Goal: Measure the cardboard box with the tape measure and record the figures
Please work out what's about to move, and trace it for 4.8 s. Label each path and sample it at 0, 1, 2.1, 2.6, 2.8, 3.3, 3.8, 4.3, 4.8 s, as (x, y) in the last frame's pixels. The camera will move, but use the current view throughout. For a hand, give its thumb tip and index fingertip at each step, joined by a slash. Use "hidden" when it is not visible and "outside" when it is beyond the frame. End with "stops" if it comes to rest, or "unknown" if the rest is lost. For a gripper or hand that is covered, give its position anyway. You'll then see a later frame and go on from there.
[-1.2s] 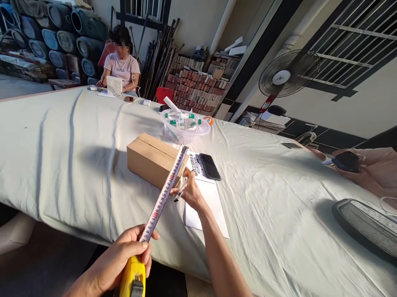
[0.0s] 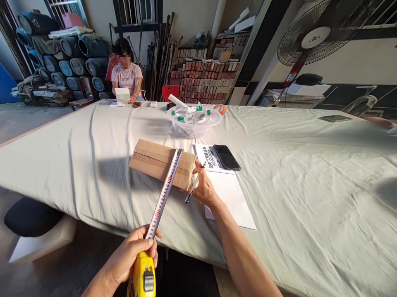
yellow and green tape measure: (143, 276) (140, 277) (111, 198) (102, 172) (102, 178) (152, 254) (162, 257) (164, 265) (191, 247)
brown cardboard box: (163, 165) (164, 163) (170, 171) (172, 171) (173, 169) (179, 157) (179, 157) (179, 157) (172, 156)
clear ballpoint pen: (194, 186) (196, 186) (208, 187) (209, 189) (209, 186) (213, 177) (219, 177) (200, 181) (248, 194)
right hand: (183, 187)/(192, 174) (183, 188)/(194, 173) (193, 187)/(199, 171) (194, 184)/(196, 166) (194, 183)/(198, 168) (201, 172)/(205, 170) (207, 169)/(203, 167) (190, 176)/(203, 170) (227, 176)/(220, 175)

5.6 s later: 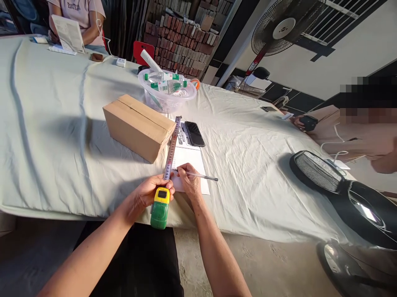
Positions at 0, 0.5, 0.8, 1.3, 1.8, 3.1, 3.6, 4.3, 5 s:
yellow and green tape measure: (161, 206) (161, 207) (161, 207) (161, 208) (161, 209) (161, 209) (155, 224) (106, 247) (92, 270)
brown cardboard box: (139, 128) (139, 128) (139, 128) (139, 128) (139, 128) (139, 128) (139, 128) (136, 130) (127, 141)
clear ballpoint pen: (197, 175) (198, 176) (197, 175) (198, 176) (197, 176) (198, 176) (206, 183) (164, 159) (164, 163)
left hand: (172, 182)/(171, 180) (171, 183)/(172, 181) (171, 184)/(172, 181) (171, 184)/(173, 181) (171, 184)/(173, 180) (171, 184)/(173, 180) (167, 193)/(173, 190) (119, 216)/(126, 213) (111, 228)/(117, 224)
right hand: (180, 167)/(179, 173) (180, 168)/(179, 174) (180, 167)/(179, 173) (181, 168)/(180, 174) (182, 169)/(181, 174) (182, 169)/(182, 174) (196, 163)/(191, 164) (153, 158)/(167, 148) (154, 166)/(162, 152)

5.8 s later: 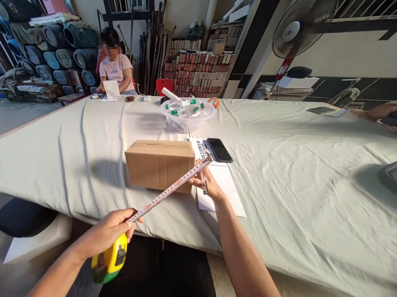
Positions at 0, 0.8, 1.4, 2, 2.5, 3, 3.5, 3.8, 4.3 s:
yellow and green tape measure: (110, 257) (87, 188) (119, 235) (156, 253) (161, 253) (157, 246) (155, 256) (186, 226) (180, 207)
brown cardboard box: (160, 166) (169, 171) (171, 158) (171, 151) (166, 149) (162, 143) (155, 143) stops
clear ballpoint pen: (203, 181) (210, 183) (206, 176) (216, 170) (215, 173) (209, 174) (236, 182) (244, 191) (238, 196)
left hand: (136, 221)/(141, 224) (108, 177)/(121, 182) (141, 205)/(147, 203) (168, 215)/(170, 212) (169, 216)/(170, 215) (163, 217)/(163, 216) (163, 219)/(166, 219) (195, 198)/(198, 195) (196, 191)/(201, 189)
right hand: (187, 178)/(192, 166) (194, 181)/(192, 167) (194, 171)/(196, 158) (205, 164)/(197, 155) (205, 165)/(198, 155) (197, 168)/(200, 148) (224, 163)/(220, 156) (219, 177)/(214, 175) (213, 186)/(213, 189)

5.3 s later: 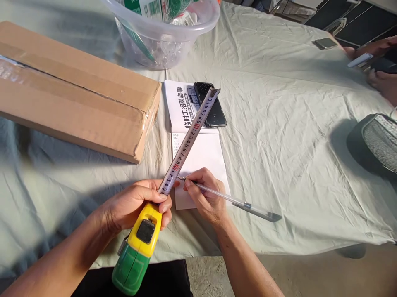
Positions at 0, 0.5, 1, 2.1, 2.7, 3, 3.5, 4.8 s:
yellow and green tape measure: (138, 247) (139, 247) (138, 247) (139, 247) (140, 247) (140, 246) (140, 247) (133, 269)
clear ballpoint pen: (228, 199) (228, 198) (228, 199) (229, 199) (231, 200) (233, 201) (234, 200) (263, 208)
left hand: (168, 199)/(171, 193) (167, 199)/(172, 194) (167, 199)/(168, 194) (167, 200)/(172, 195) (167, 201)/(176, 192) (168, 201)/(176, 191) (168, 200)/(176, 192) (170, 223)/(179, 225)
right hand: (188, 180)/(188, 184) (188, 181)/(189, 184) (188, 181)/(189, 185) (189, 181)/(190, 186) (191, 181)/(191, 186) (192, 180)/(192, 186) (193, 181)/(193, 186) (238, 170)/(227, 168)

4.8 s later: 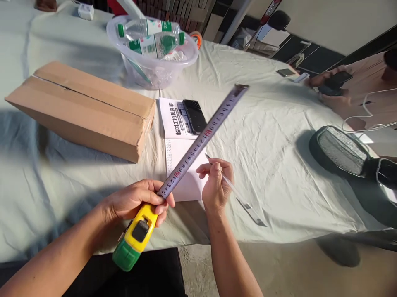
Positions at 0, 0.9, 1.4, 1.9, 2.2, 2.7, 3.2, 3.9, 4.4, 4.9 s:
yellow and green tape measure: (136, 236) hidden hidden hidden outside outside outside outside outside outside
brown cardboard box: (86, 111) (100, 121) (100, 129) (102, 149) (101, 147) (104, 146) (113, 155) (122, 157) (124, 137) (122, 133)
clear ballpoint pen: (236, 191) (150, 161) (150, 164) (154, 179) (154, 175) (169, 179) (183, 177) (184, 179) (186, 162) (193, 163)
right hand: (216, 163)/(209, 164) (124, 169)/(151, 141) (130, 169)/(149, 146) (140, 174)/(152, 161) (137, 176)/(151, 159) (146, 185)/(164, 150) (161, 181)/(177, 154) (161, 175)/(167, 148) (172, 153)/(176, 150) (178, 149)/(174, 152)

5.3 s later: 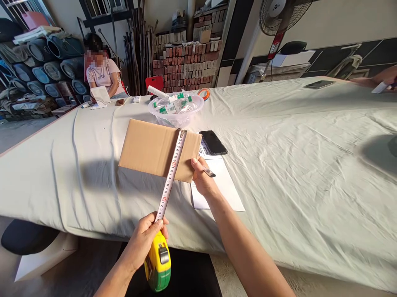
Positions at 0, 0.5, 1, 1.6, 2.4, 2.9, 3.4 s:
yellow and green tape measure: (158, 260) (156, 250) (183, 239) (175, 231) stops
brown cardboard box: (160, 150) (153, 152) (151, 149) stops
clear ballpoint pen: (207, 172) (185, 175) (231, 195) (224, 197) stops
left hand: (165, 218)/(168, 224) (161, 212)/(164, 215) (190, 203)/(195, 200) (189, 202)/(189, 202) stops
right hand: (193, 159)/(192, 163) (175, 169)/(186, 163) (203, 181)/(203, 179) (201, 188)/(201, 193) stops

